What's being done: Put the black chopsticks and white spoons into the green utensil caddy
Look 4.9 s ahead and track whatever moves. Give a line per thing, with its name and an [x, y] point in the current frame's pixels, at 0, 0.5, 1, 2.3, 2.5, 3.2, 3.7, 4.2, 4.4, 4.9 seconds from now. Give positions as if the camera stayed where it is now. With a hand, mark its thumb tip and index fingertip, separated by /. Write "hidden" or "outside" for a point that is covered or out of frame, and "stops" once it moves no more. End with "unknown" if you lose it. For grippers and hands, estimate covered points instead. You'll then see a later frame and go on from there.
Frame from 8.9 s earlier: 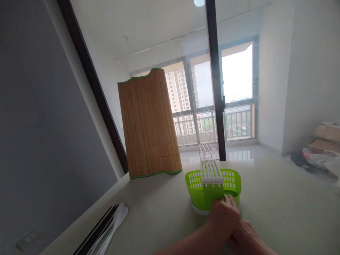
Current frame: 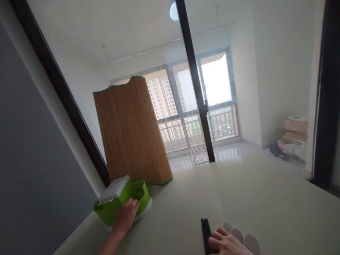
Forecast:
green utensil caddy: [122, 203] [186, 186] [201, 185] stops
pair of black chopsticks: hidden hidden hidden outside outside [193, 240] [202, 238] [173, 160] [184, 166] [190, 168]
left hand: [138, 202]/[138, 206] [203, 188]/[205, 191] [221, 192]/[222, 190] [182, 235]/[187, 236] [180, 233]/[186, 233] [190, 222]/[189, 216] [202, 237]/[205, 235] [174, 158]/[174, 155] [184, 159]/[185, 158] [189, 166]/[189, 165]
right hand: outside/[209, 254] [203, 254]/[209, 252] outside outside outside outside/[202, 237] outside [217, 241]/[207, 232] [217, 238]/[207, 230] [216, 246]/[217, 249]

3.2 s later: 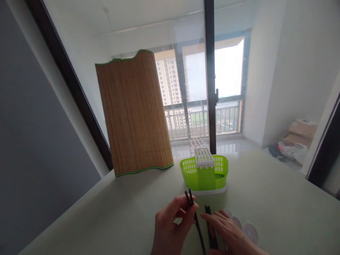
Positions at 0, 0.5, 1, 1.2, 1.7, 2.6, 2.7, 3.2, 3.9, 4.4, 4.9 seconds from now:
pair of black chopsticks: [197, 223] [205, 223] [180, 146] [188, 154] [193, 157] stops
pair of black chopsticks: [211, 230] [211, 230] [211, 230] [211, 230] [211, 230] [211, 230] [210, 243] [189, 241] [174, 215] [203, 219] [186, 187]
left hand: [194, 206]/[194, 202] [205, 221]/[208, 220] [181, 144]/[181, 142] [188, 147]/[189, 147] [192, 155]/[192, 154] [209, 224]/[203, 221] [208, 225]/[202, 221] [192, 218]/[192, 217] [184, 194]/[187, 188] [205, 214]/[209, 212] [189, 191]/[191, 187]
right hand: [207, 253]/[200, 220] [203, 248]/[207, 248] [215, 225]/[206, 217] [215, 223]/[206, 215] [212, 229]/[213, 232] [213, 241]/[215, 242] [213, 240]/[214, 241] [213, 240]/[219, 244] [213, 235]/[209, 232] [207, 235]/[210, 240] [211, 233]/[205, 229]

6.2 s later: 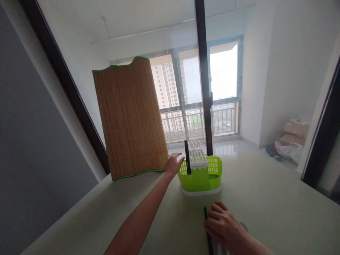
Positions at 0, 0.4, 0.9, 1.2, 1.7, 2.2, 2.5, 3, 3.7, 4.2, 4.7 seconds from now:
pair of black chopsticks: [208, 232] [208, 232] [183, 243] [158, 229] [166, 212] [196, 212] [199, 216] [169, 169] [183, 157] [185, 158] [186, 158]
left hand: [184, 158]/[183, 156] [183, 199]/[184, 202] [190, 224]/[189, 222] [177, 214]/[182, 214] [176, 203]/[180, 204] [199, 207]/[204, 206] [201, 212]/[206, 209] [178, 173]/[180, 169] [186, 156]/[184, 155] [188, 158]/[186, 156] [188, 158]/[187, 159]
right hand: [208, 227]/[210, 232] [209, 245]/[213, 243] [208, 248]/[212, 248] [208, 246]/[211, 247] [208, 235]/[204, 233] [205, 235]/[207, 237] [205, 235]/[207, 240] [208, 233]/[201, 229] [207, 228]/[206, 232] [208, 228]/[209, 234] [206, 228]/[209, 234]

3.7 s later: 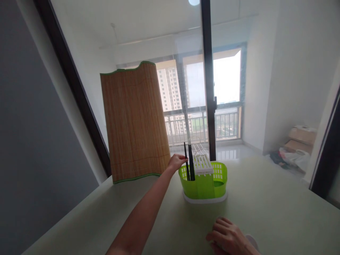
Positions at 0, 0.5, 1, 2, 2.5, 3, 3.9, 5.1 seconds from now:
white plastic spoon: outside outside outside outside [219, 233] [221, 230] [183, 163] [184, 167]
white plastic spoon: [232, 251] [232, 251] [232, 251] [232, 251] [232, 251] [232, 251] [232, 251] [228, 245]
left hand: [189, 161]/[187, 159] [191, 162]/[189, 161] [191, 162]/[190, 164] [207, 226]/[209, 222] [200, 221]/[204, 218] [218, 235]/[222, 230] [180, 156]/[178, 157] [206, 228]/[209, 223]
right hand: [211, 240]/[210, 244] [212, 239]/[213, 247] [210, 240]/[214, 247] [223, 218]/[227, 226] [230, 218]/[224, 212] [232, 227]/[224, 222] [227, 213]/[221, 209] [225, 222]/[224, 228]

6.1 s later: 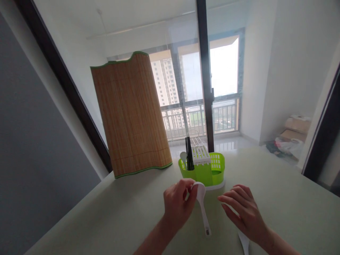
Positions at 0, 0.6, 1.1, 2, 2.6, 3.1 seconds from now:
white plastic spoon: [201, 200] [183, 153] [182, 157] stops
white plastic spoon: [243, 239] [243, 239] [243, 239] [243, 231] [217, 199] [211, 206]
left hand: [195, 187]/[193, 188] [180, 148]/[178, 148] [182, 155]/[178, 153] [203, 208]/[203, 213] [203, 207]/[205, 211] [211, 212]/[207, 205]
right hand: [226, 205]/[219, 201] [226, 194]/[225, 197] [225, 195]/[226, 200] [243, 221]/[244, 218] [230, 191]/[224, 185] [222, 206]/[211, 197]

